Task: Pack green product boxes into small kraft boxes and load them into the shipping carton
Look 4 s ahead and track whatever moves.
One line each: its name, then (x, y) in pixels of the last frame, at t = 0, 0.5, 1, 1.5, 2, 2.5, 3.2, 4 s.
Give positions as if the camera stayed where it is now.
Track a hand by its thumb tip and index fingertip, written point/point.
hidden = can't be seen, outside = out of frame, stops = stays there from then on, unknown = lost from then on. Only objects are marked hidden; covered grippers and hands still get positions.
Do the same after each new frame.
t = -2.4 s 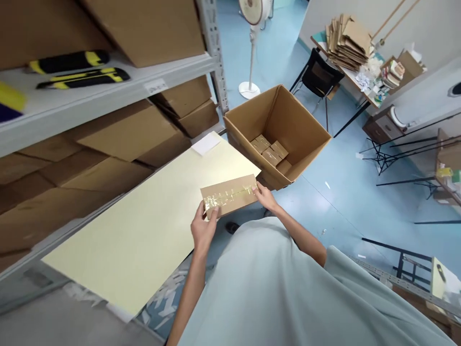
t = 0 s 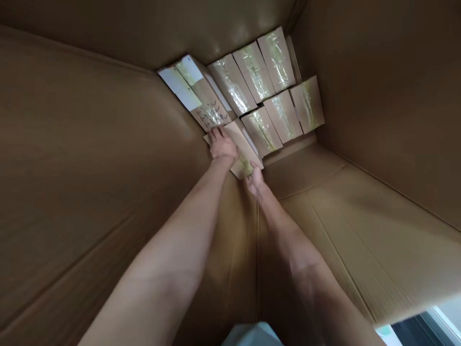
small taped kraft box: (236, 151) (238, 150) (240, 172) (240, 172) (240, 172) hidden hidden hidden
left hand: (240, 146)/(220, 126) (237, 152)/(218, 128) (258, 209)/(256, 184) outside unknown

